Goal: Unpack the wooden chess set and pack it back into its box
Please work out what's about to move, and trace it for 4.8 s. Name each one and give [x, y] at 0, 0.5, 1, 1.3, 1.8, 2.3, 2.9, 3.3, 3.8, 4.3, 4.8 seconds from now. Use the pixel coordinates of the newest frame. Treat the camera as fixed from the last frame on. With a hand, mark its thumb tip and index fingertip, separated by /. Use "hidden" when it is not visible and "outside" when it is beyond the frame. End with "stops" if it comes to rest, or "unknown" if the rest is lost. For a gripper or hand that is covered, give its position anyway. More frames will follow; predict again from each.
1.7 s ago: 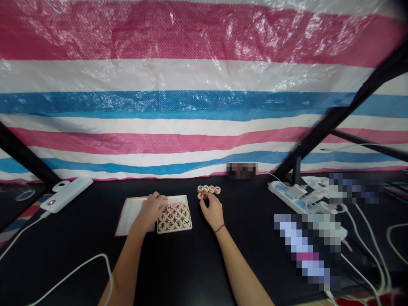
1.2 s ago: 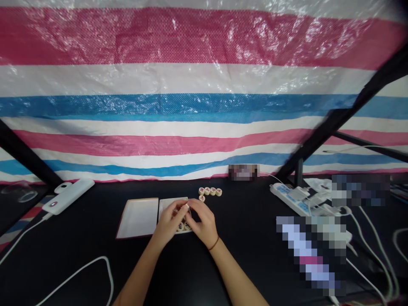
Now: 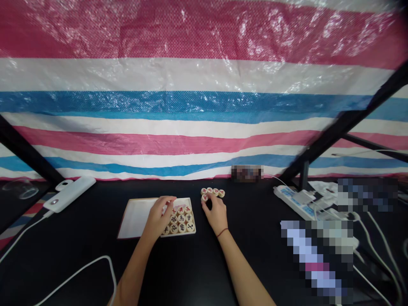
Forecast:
round wooden chess piece: hidden hidden hidden hidden [187, 210] [215, 202] [215, 202] [214, 203] hidden hidden hidden
round wooden chess piece: hidden hidden hidden hidden [182, 207] [170, 198] [204, 201] [214, 200] [214, 201] [212, 199] [212, 198]
left hand: [172, 202]/[176, 199] [170, 204]/[173, 204] [174, 209]/[175, 211] [174, 210]/[176, 206] [185, 207]/[186, 204] [175, 201]/[171, 192] [190, 216]/[193, 204] [183, 210]/[187, 205] [181, 210]/[186, 206] [181, 209]/[185, 207] [177, 207]/[181, 204]
right hand: [205, 201]/[205, 195] [204, 201]/[203, 196] [188, 210]/[185, 207] [189, 211]/[186, 208] [187, 214]/[185, 206] [216, 203]/[216, 201] [206, 205]/[205, 201] [215, 201]/[213, 200] [214, 203]/[215, 201] [213, 202]/[213, 199] [214, 201]/[215, 196]

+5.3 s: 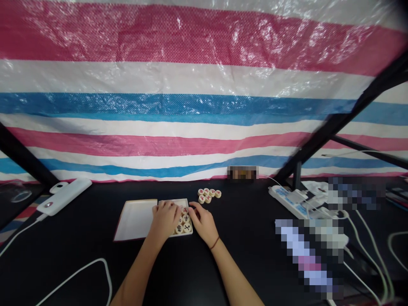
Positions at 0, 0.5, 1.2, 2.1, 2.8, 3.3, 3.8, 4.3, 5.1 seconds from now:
round wooden chess piece: hidden [183, 209] [217, 204] [216, 205] hidden hidden hidden hidden hidden
round wooden chess piece: hidden hidden [176, 203] [220, 202] [215, 201] stops
left hand: [180, 209]/[180, 210] [182, 207]/[183, 204] [178, 207]/[179, 198] [185, 214]/[190, 208] [184, 214]/[189, 211] [179, 210]/[183, 207] [186, 212]/[185, 215] [186, 211]/[188, 212] [189, 209]/[189, 204]
right hand: [189, 208]/[187, 205] [186, 215]/[185, 207] [217, 204]/[217, 205] [218, 202]/[220, 201] [215, 203]/[216, 200] [216, 203]/[215, 199] [192, 210]/[186, 209] [192, 209]/[185, 209] [187, 216]/[187, 211]

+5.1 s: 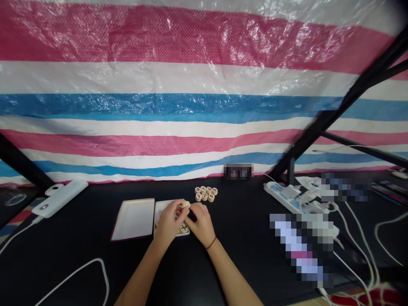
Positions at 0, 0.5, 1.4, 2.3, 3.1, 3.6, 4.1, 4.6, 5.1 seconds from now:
round wooden chess piece: [186, 205] [207, 198] [219, 201] hidden hidden hidden hidden hidden hidden
round wooden chess piece: hidden [178, 200] [190, 210] [219, 199] stops
left hand: [185, 207]/[185, 202] [179, 204]/[179, 197] [187, 215]/[191, 209] [180, 210]/[184, 203] [157, 213]/[161, 215] [160, 217]/[162, 219] [162, 221]/[164, 222] [169, 210]/[169, 206] [176, 206]/[174, 199]
right hand: [184, 213]/[184, 209] [206, 202]/[206, 195] [187, 213]/[187, 202] [219, 203]/[218, 198] [183, 208]/[180, 213] [185, 207]/[182, 214] [184, 208]/[182, 215] [181, 215]/[181, 206] [200, 207]/[200, 206]

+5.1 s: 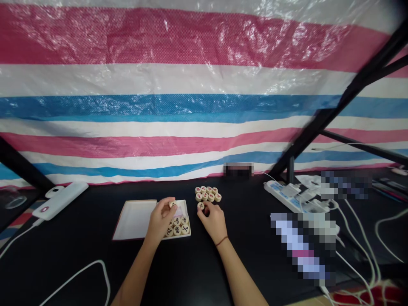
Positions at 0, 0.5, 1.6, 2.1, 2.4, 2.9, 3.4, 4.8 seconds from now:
round wooden chess piece: [171, 204] [186, 213] [199, 205] stops
round wooden chess piece: hidden hidden hidden hidden hidden hidden [173, 211] [208, 207]
left hand: [176, 206]/[174, 199] [184, 218]/[190, 211] [156, 210]/[159, 205] [156, 209]/[159, 204] [168, 217]/[168, 220] [169, 217]/[169, 218] [175, 213]/[174, 211] [173, 216]/[175, 202]
right hand: [200, 207]/[200, 206] [185, 216]/[185, 213] [200, 208]/[200, 207] [197, 208]/[198, 206] [177, 236]/[181, 209] [180, 232]/[185, 206] [193, 211]/[193, 205] [209, 209]/[209, 203]

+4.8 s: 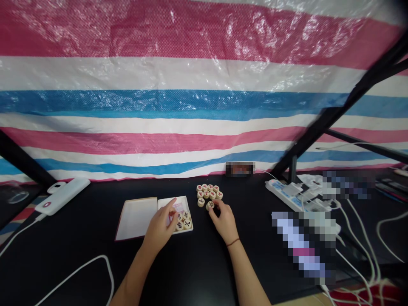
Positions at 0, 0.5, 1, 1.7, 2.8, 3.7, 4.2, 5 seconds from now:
round wooden chess piece: hidden hidden hidden hidden [176, 208] [172, 202] [189, 215] [216, 203]
left hand: [176, 213]/[177, 199] [176, 213]/[178, 201] [172, 211]/[178, 207] [178, 216]/[180, 216] [179, 209]/[181, 206] [173, 202]/[169, 197] [185, 218]/[191, 208] [182, 216]/[185, 206]
right hand: [211, 206]/[211, 201] [208, 207]/[209, 203] [208, 204]/[211, 203] [184, 234]/[184, 210] [182, 225]/[185, 207] [219, 203]/[221, 198] [185, 219]/[185, 213] [215, 205]/[218, 202]

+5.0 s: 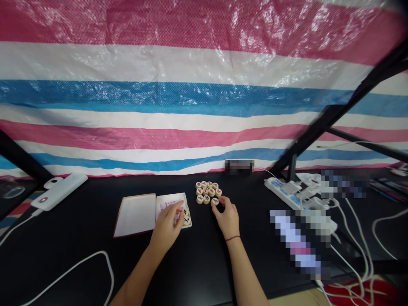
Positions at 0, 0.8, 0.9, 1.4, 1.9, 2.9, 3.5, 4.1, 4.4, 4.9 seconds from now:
round wooden chess piece: hidden hidden hidden hidden [192, 209] [222, 202] hidden hidden hidden hidden
round wooden chess piece: hidden hidden hidden hidden hidden [201, 206] [221, 200] stops
left hand: [181, 213]/[184, 202] [179, 212]/[182, 202] [177, 211]/[180, 202] [184, 208]/[183, 212] [189, 209]/[189, 207] [191, 217]/[194, 202] [170, 227]/[170, 209] [174, 225]/[173, 209] [169, 220]/[167, 214] [166, 224]/[163, 227]
right hand: [213, 202]/[217, 199] [213, 201]/[215, 198] [214, 200]/[216, 197] [182, 228]/[187, 207] [195, 213]/[194, 205] [203, 209]/[203, 204] [221, 202]/[222, 197] [217, 202]/[219, 196] [177, 229]/[176, 209] [178, 227]/[176, 211]

